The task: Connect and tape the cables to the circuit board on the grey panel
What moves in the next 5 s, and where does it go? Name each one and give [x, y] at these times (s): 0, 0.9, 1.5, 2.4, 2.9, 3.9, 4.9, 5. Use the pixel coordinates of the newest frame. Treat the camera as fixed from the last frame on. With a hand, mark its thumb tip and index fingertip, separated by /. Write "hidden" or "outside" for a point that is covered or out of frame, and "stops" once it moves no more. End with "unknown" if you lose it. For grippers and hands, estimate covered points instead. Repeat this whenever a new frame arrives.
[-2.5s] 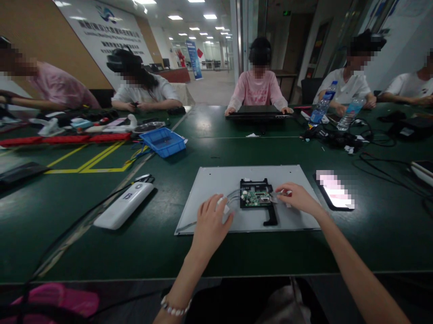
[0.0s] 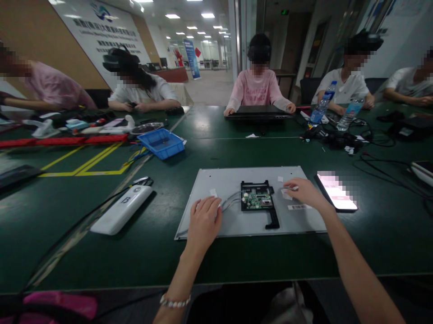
small white tape square: [280, 178] [280, 178] [280, 178] [249, 179] stops
short translucent tape piece: [287, 194] [288, 193] [287, 195] hidden hidden [288, 192] [276, 198] [277, 198]
left hand: [221, 208]/[224, 202] [252, 202]/[251, 177] [249, 212]/[250, 177] [249, 212]/[249, 177] [249, 213]/[249, 177] [249, 212]/[248, 177] [270, 207]/[276, 195] [270, 207]/[276, 195]
right hand: [288, 191]/[283, 186] [289, 188]/[291, 186] [283, 180]/[280, 180] [253, 183]/[249, 185] [258, 183]/[254, 180] [291, 190]/[288, 190] [281, 197]/[279, 194] [280, 198]/[278, 196]

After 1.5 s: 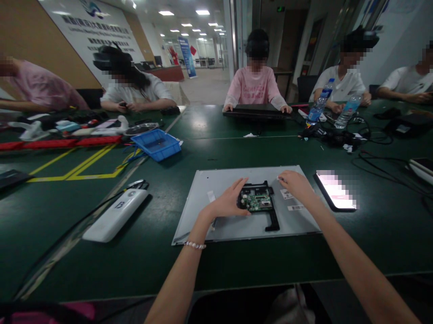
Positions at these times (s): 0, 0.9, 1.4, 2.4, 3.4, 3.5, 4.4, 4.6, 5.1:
small white tape square: [279, 178] [248, 181] stops
short translucent tape piece: [286, 195] hidden hidden [287, 193] [276, 199] stops
left hand: [249, 214]/[248, 178] [249, 215]/[247, 179] [249, 215]/[247, 178] [249, 215]/[247, 179] [270, 209]/[276, 197] [270, 209]/[275, 196] [269, 207]/[275, 198] [268, 207]/[276, 198] [268, 209]/[274, 206]
right hand: [282, 181]/[279, 181] [252, 184]/[248, 186] [257, 184]/[253, 182] [290, 191]/[288, 191] [280, 198]/[278, 195] [280, 199]/[278, 197] [278, 199]/[277, 198] [278, 198]/[277, 197] [276, 202]/[273, 200]

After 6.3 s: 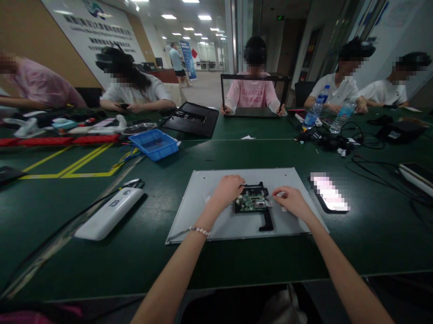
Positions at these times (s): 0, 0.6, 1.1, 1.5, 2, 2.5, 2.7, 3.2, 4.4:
long white tape strip: [208, 200] [208, 200] [208, 200] [208, 200] [211, 198] [216, 208] [217, 206] [216, 203] hidden
small white tape square: [244, 185] [245, 174] stops
short translucent tape piece: [271, 200] [274, 200] [281, 195] stops
left hand: [242, 186]/[244, 185] [244, 175]/[244, 178] [232, 176]/[232, 175] [207, 193]/[207, 183] [206, 188]/[209, 189] [212, 202]/[213, 194] [219, 213]/[220, 208] [220, 216]/[222, 207] [243, 173]/[243, 170]
right hand: [276, 198]/[273, 197] [272, 204]/[270, 202] [286, 195]/[285, 194] [287, 191]/[285, 191] [287, 189]/[283, 188] [280, 191]/[274, 185] [283, 190]/[278, 185] [289, 195]/[284, 190] [288, 195]/[286, 193]

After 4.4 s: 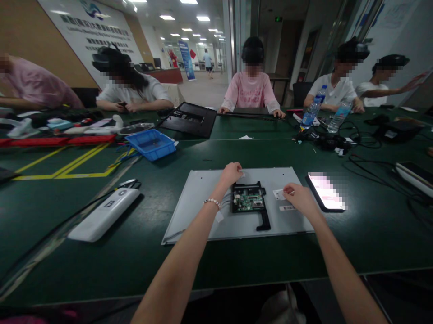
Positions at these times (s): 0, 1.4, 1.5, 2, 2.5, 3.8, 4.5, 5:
small white tape square: [241, 174] [242, 175] [242, 175] [241, 174] [242, 174] [241, 180] [267, 178] [268, 179]
left hand: [241, 173]/[241, 170] [196, 196]/[201, 195] [199, 194]/[202, 193] [241, 176]/[240, 171] [241, 175]/[244, 172] [244, 209]/[241, 181] [243, 208]/[238, 182] unknown
right hand: [286, 194]/[284, 192] [285, 194]/[282, 188] [285, 194]/[282, 189] [284, 195]/[280, 190] [284, 195]/[279, 189] [244, 182]/[241, 178] [272, 175]/[270, 175] [269, 182]/[267, 176]

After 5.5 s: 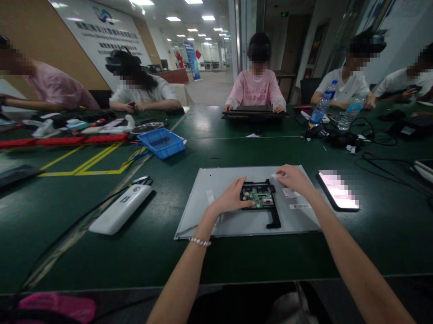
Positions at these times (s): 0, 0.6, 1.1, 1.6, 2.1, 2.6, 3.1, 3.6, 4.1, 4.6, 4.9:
small white tape square: [275, 176] [275, 176] [274, 176] [274, 176] [275, 175] [248, 179] stops
short translucent tape piece: hidden hidden hidden hidden hidden hidden hidden hidden [291, 193] [288, 192] [279, 194]
left hand: [253, 204]/[248, 177] [254, 204]/[248, 177] [255, 203]/[249, 178] [254, 202]/[248, 178] [254, 203]/[247, 177] [255, 203]/[247, 177] [255, 202]/[247, 177] [255, 202]/[247, 174] [256, 198]/[249, 173] [258, 196]/[256, 173] [268, 200]/[273, 186]
right hand: [278, 178]/[276, 176] [277, 177]/[274, 175] [275, 178]/[273, 175] [277, 180]/[274, 176] [275, 175]/[273, 175] [253, 182]/[253, 184] [252, 183]/[252, 186] [257, 180]/[252, 178] [296, 190]/[295, 185] [288, 191]/[284, 189] [282, 196]/[277, 186]

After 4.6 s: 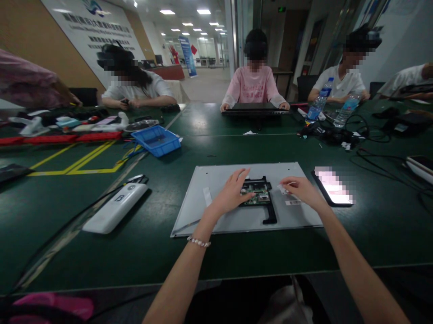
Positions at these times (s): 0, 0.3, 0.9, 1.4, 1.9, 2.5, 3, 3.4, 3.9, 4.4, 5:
long white tape strip: [207, 195] [207, 195] [207, 195] [207, 195] [207, 195] [207, 195] [209, 199] [211, 196] [219, 201] [222, 204] [219, 198]
short translucent tape piece: [283, 189] [275, 191] [274, 190] [273, 192] [273, 194] stops
left hand: [254, 194]/[252, 171] [264, 197]/[269, 183] [266, 201]/[275, 196] [267, 202]/[273, 199] [267, 202]/[273, 198] [265, 201]/[273, 195] [209, 193]/[210, 182] [207, 190]/[208, 190] [212, 190]/[213, 190] [217, 197]/[218, 195] [226, 209]/[228, 207]
right hand: [284, 188]/[280, 186] [278, 193]/[273, 183] [276, 195]/[270, 185] [275, 196]/[270, 189] [278, 198]/[274, 199] [279, 194]/[276, 194] [280, 191]/[276, 191] stops

